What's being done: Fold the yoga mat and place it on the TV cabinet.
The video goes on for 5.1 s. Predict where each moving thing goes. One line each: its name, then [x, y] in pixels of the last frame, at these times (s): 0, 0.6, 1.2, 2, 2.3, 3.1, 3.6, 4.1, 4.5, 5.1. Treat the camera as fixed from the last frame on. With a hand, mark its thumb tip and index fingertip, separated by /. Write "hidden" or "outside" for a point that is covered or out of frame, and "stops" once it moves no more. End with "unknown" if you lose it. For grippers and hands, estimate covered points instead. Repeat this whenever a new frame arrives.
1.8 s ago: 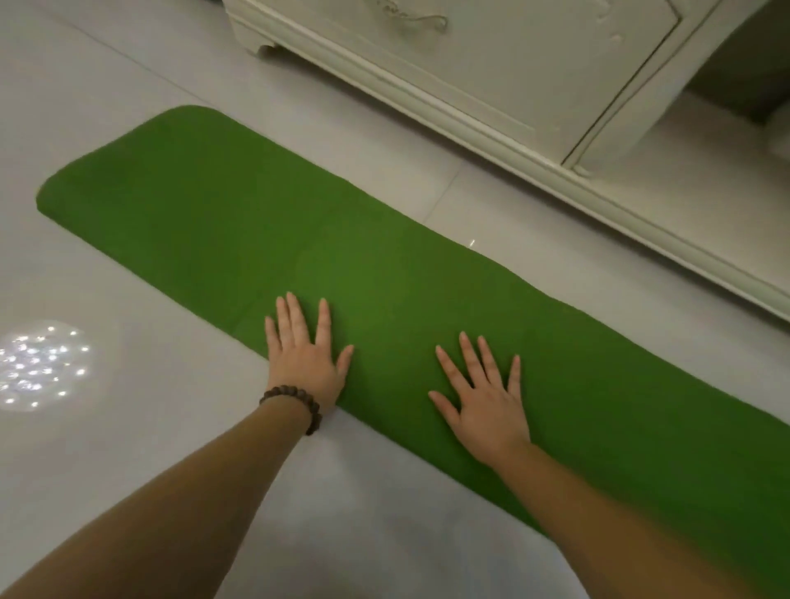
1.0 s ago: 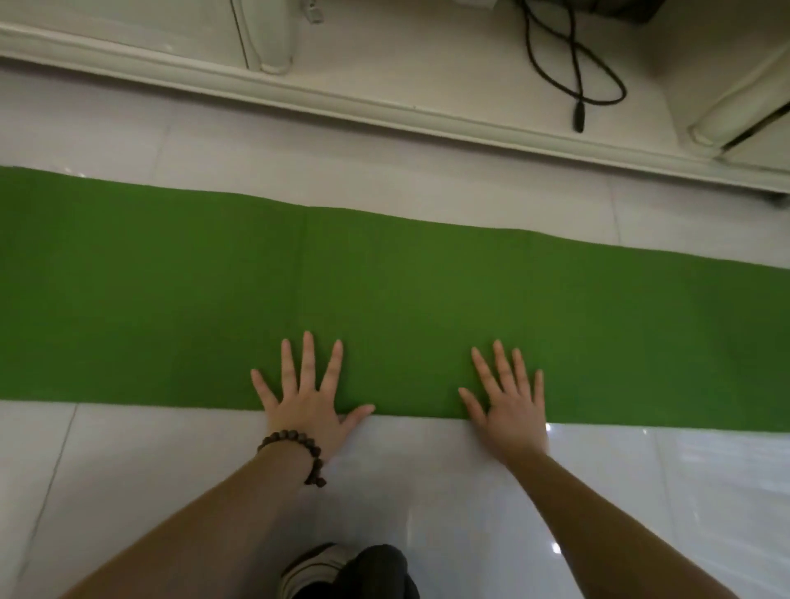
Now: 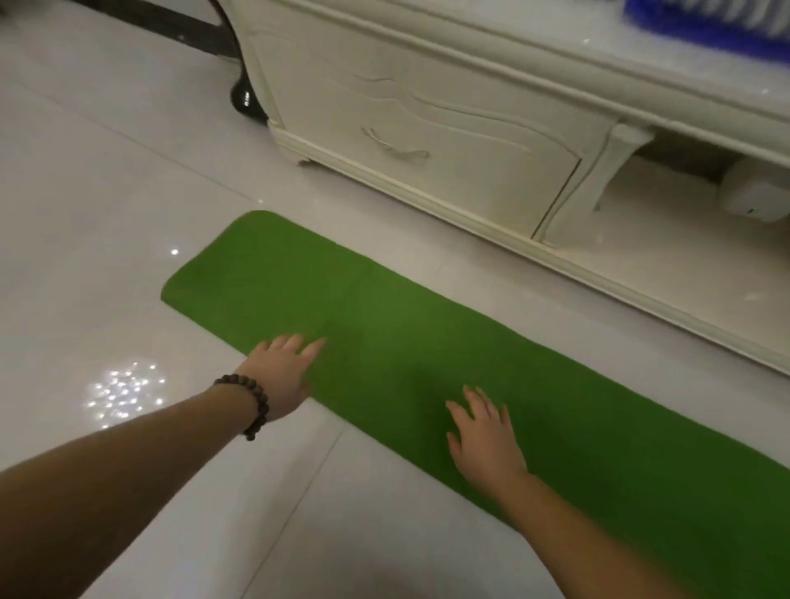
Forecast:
green yoga mat: [531, 420] [531, 420] [442, 378] [648, 512] [716, 533] [662, 501] [665, 509] [660, 502] [572, 492] [569, 485]
left hand: [314, 373]/[325, 326] [280, 368]/[286, 326] [307, 340]/[311, 308] [660, 505]/[682, 417] [602, 540]/[634, 475] [520, 536]/[559, 481] [518, 531]/[553, 493] [503, 494]/[551, 470] [410, 519]/[421, 470] [411, 515]/[429, 461]
right hand: [448, 425]/[447, 390] [369, 410]/[380, 374] [354, 396]/[369, 349] [679, 505]/[681, 438] outside outside/[691, 567] outside/[662, 587] [635, 598]/[666, 562] [504, 582]/[527, 529] [517, 579]/[547, 530]

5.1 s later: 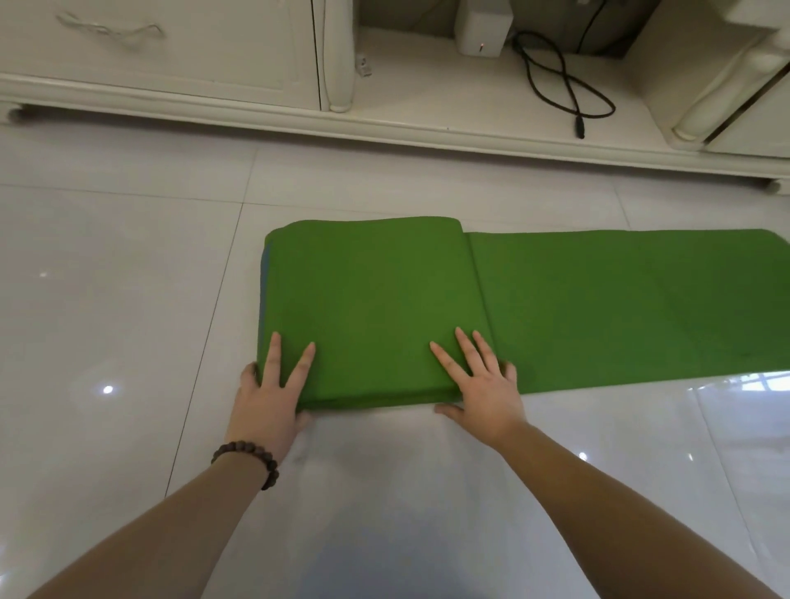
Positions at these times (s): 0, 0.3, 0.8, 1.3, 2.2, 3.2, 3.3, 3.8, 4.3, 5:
green yoga mat: [444, 309] [440, 286] [463, 159] outside [729, 302] [545, 298] [547, 298] [574, 280] [615, 280] [573, 320]
left hand: [312, 410]/[301, 340] [293, 353]/[288, 294] [337, 286]/[316, 217] [590, 253]/[597, 180] [650, 386]/[675, 316] [466, 389]/[482, 325] [462, 388]/[480, 329] [495, 338]/[501, 281] [605, 281]/[595, 125] [542, 293]/[535, 219]
right hand: [433, 402]/[435, 339] [494, 361]/[461, 300] [573, 160]/[545, 85] outside outside [604, 408]/[650, 348] [586, 407]/[627, 341] [581, 367]/[603, 319] [657, 240]/[647, 172] [651, 339]/[686, 247]

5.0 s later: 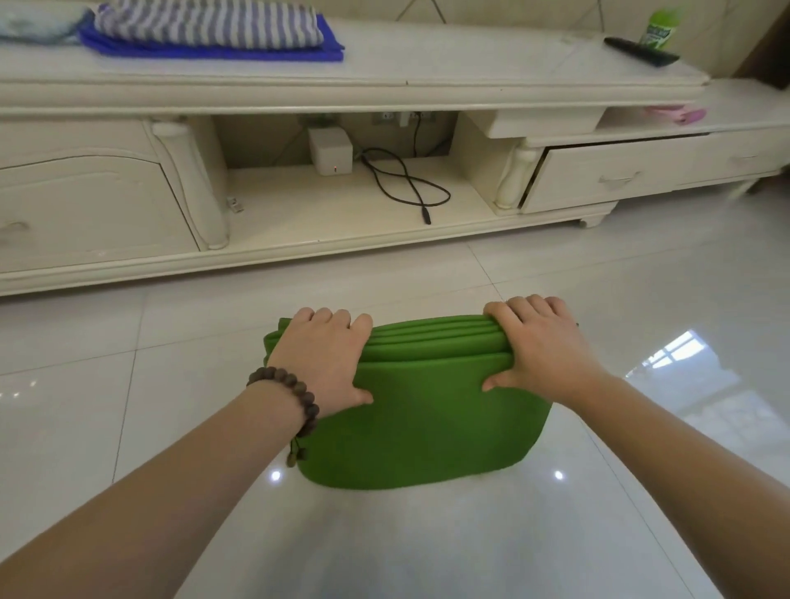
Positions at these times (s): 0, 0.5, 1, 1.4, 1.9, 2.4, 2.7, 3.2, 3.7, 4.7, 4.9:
green yoga mat: [420, 398] [394, 347] [391, 403] [393, 404] [393, 408] [380, 423] [331, 394] hidden hidden hidden hidden
left hand: [387, 386]/[368, 330] [341, 420]/[349, 372] [349, 430]/[329, 395] [341, 417]/[319, 383] [343, 427]/[312, 384] [322, 436]/[293, 393] [223, 420]/[186, 350] unknown
right hand: [482, 394]/[486, 317] [479, 399]/[474, 354] [446, 480]/[452, 447] [455, 395]/[482, 366] [450, 396]/[478, 363] [445, 401]/[475, 365] [431, 371]/[476, 310] unknown

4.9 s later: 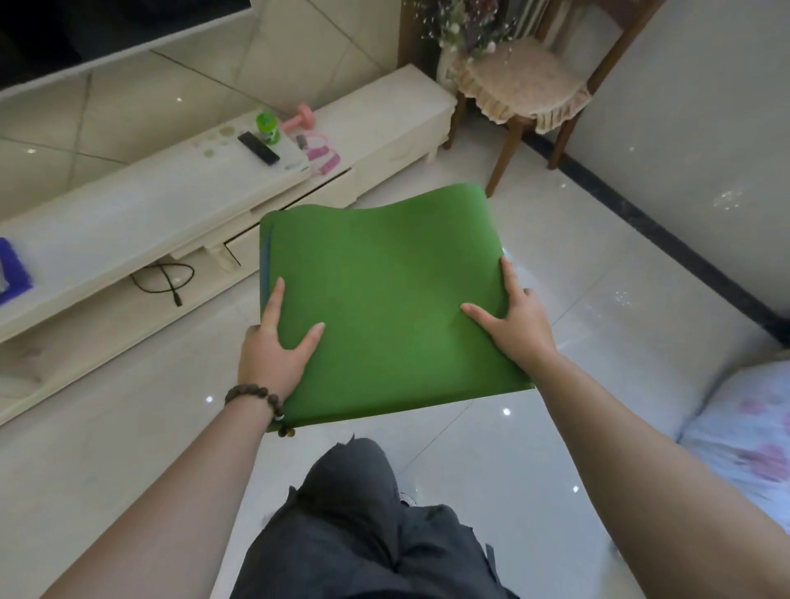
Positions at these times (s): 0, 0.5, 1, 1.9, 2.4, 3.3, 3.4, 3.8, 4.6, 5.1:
green yoga mat: [389, 309] [407, 161] [399, 80] [384, 80] [370, 114] [370, 114] [369, 116] [368, 115] [365, 111] [364, 108]
left hand: [321, 321]/[278, 275] [360, 158]/[324, 127] [367, 73]/[332, 50] [367, 83]/[338, 75] [360, 122]/[335, 113] [379, 118]/[354, 114] [391, 133]/[365, 116] [384, 140]/[362, 118] [374, 149]/[361, 119] [360, 146]/[357, 116]
right hand: [464, 301]/[507, 254] [460, 134]/[487, 99] [445, 46]/[461, 16] [407, 60]/[410, 39] [392, 103]/[397, 87] [391, 104]/[397, 86] [391, 104]/[397, 85] [396, 101]/[397, 85] [401, 135]/[379, 113] [400, 128]/[381, 113]

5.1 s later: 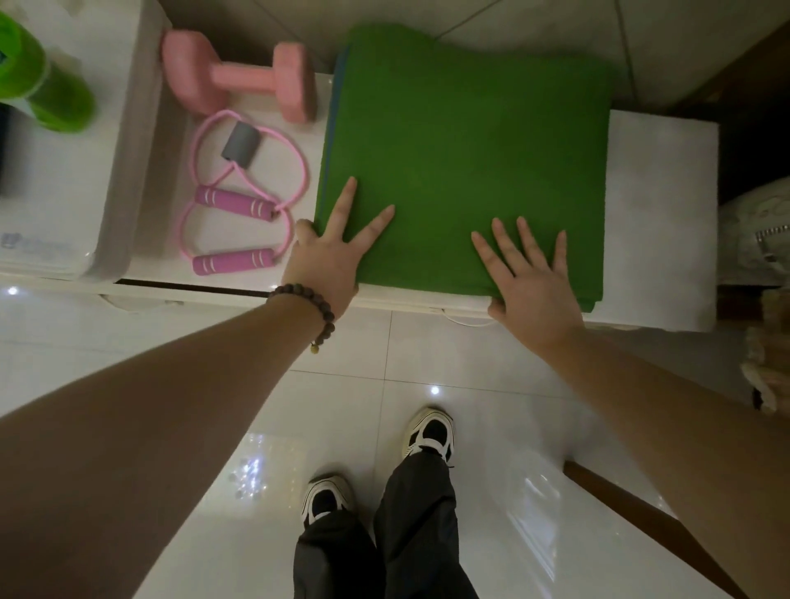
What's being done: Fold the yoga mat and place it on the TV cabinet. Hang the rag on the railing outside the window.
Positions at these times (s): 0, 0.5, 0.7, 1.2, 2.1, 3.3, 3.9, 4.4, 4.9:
left hand: [348, 272]/[394, 203] [438, 285]/[401, 189] [438, 270]/[397, 190] [422, 220]/[365, 164] [418, 229]/[366, 170] unknown
right hand: [496, 299]/[479, 232] [416, 263]/[431, 211] [420, 250]/[428, 208] [355, 120]/[354, 73] [532, 234]/[566, 194] unknown

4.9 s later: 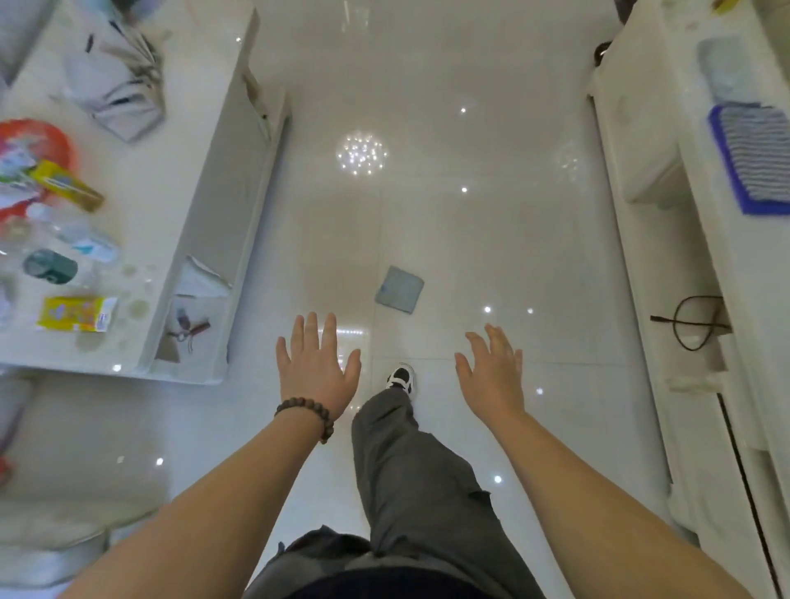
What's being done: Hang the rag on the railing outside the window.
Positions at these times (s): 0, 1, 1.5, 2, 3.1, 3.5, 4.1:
small grey-blue rag: [400, 289] [400, 289] [399, 293] [411, 269] [550, 256] [472, 503] outside
left hand: [356, 345]/[328, 310] [377, 226]/[375, 209] [366, 272]/[367, 256] [378, 252]/[378, 236] [532, 178]/[566, 145] [508, 402]/[584, 393] outside
right hand: [461, 352]/[470, 332] [410, 264]/[422, 267] [401, 292]/[420, 297] [407, 271]/[410, 275] [548, 266]/[549, 279] [443, 523]/[440, 534] outside

